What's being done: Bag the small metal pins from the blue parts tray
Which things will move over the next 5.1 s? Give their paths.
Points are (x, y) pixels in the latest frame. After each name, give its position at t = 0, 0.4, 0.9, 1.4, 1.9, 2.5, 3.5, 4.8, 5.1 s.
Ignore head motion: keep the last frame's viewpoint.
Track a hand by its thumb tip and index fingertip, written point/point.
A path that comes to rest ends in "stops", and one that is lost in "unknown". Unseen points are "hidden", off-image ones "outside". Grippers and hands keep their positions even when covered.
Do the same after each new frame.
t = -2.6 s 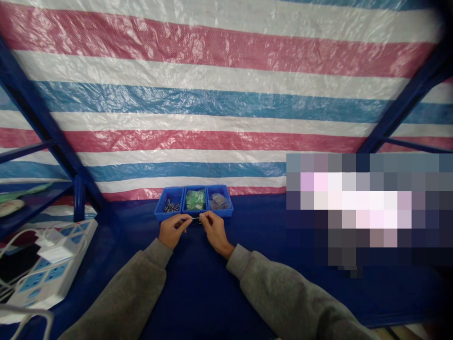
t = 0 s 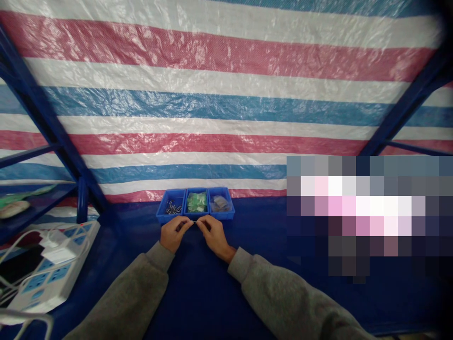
left hand: (191, 223)/(191, 224) (186, 221)/(187, 221) (190, 223)/(192, 218) (188, 220)/(187, 214) (189, 221)/(189, 215) (191, 222)/(191, 224) (188, 220)/(191, 214) (190, 222)/(190, 217) (190, 222)/(190, 221)

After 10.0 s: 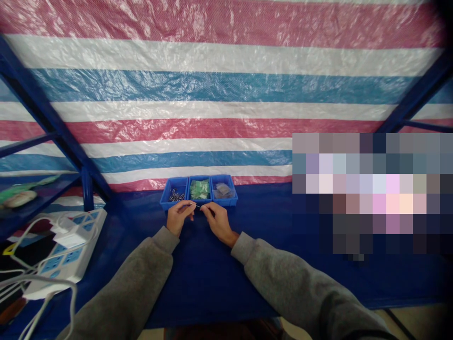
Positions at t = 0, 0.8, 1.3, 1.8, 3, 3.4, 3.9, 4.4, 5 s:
left hand: (194, 206)/(194, 205) (193, 208)/(196, 206) (194, 208)/(195, 205) (181, 196)/(180, 190) (195, 212)/(198, 211) (194, 210)/(196, 208) (196, 211)/(199, 208) (199, 214)/(200, 214) (199, 214)/(200, 214)

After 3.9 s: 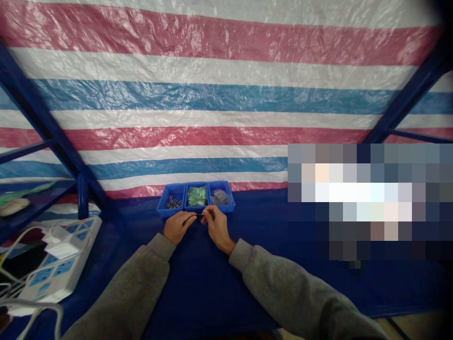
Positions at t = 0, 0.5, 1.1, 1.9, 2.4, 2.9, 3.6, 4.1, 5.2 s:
right hand: (206, 211)/(203, 214) (205, 212)/(202, 215) (205, 212)/(203, 215) (202, 214)/(201, 217) (202, 215)/(202, 217) (203, 215)/(202, 217) (203, 215)/(202, 216) (202, 216)/(203, 218) (202, 215)/(200, 222)

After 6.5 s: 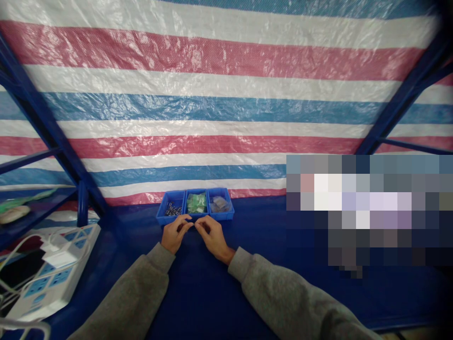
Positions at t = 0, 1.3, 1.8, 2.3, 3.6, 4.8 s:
left hand: (191, 224)/(191, 219) (193, 224)/(193, 220) (185, 219)/(181, 220) (190, 222)/(196, 219) (193, 224)/(195, 225) (189, 222)/(192, 221)
right hand: (198, 224)/(196, 227) (202, 221)/(199, 228) (204, 220)/(197, 224) (205, 219)/(199, 224) (202, 222)/(203, 234) (197, 225)/(197, 236)

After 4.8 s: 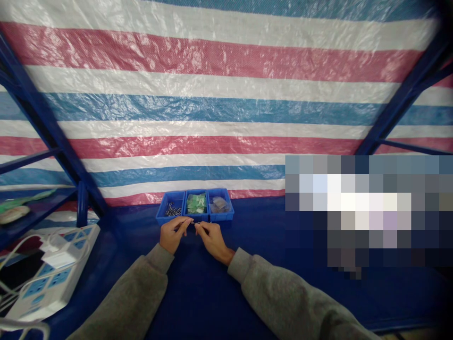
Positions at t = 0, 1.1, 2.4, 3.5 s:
small metal pin: (194, 223) (189, 232) (191, 226) (192, 223)
left hand: (189, 222)/(192, 221) (190, 222)/(189, 214) (188, 222)/(185, 236) (186, 220)/(189, 216)
right hand: (197, 225)/(197, 236) (191, 233)/(191, 234) (197, 227)/(195, 229) (202, 222)/(197, 226)

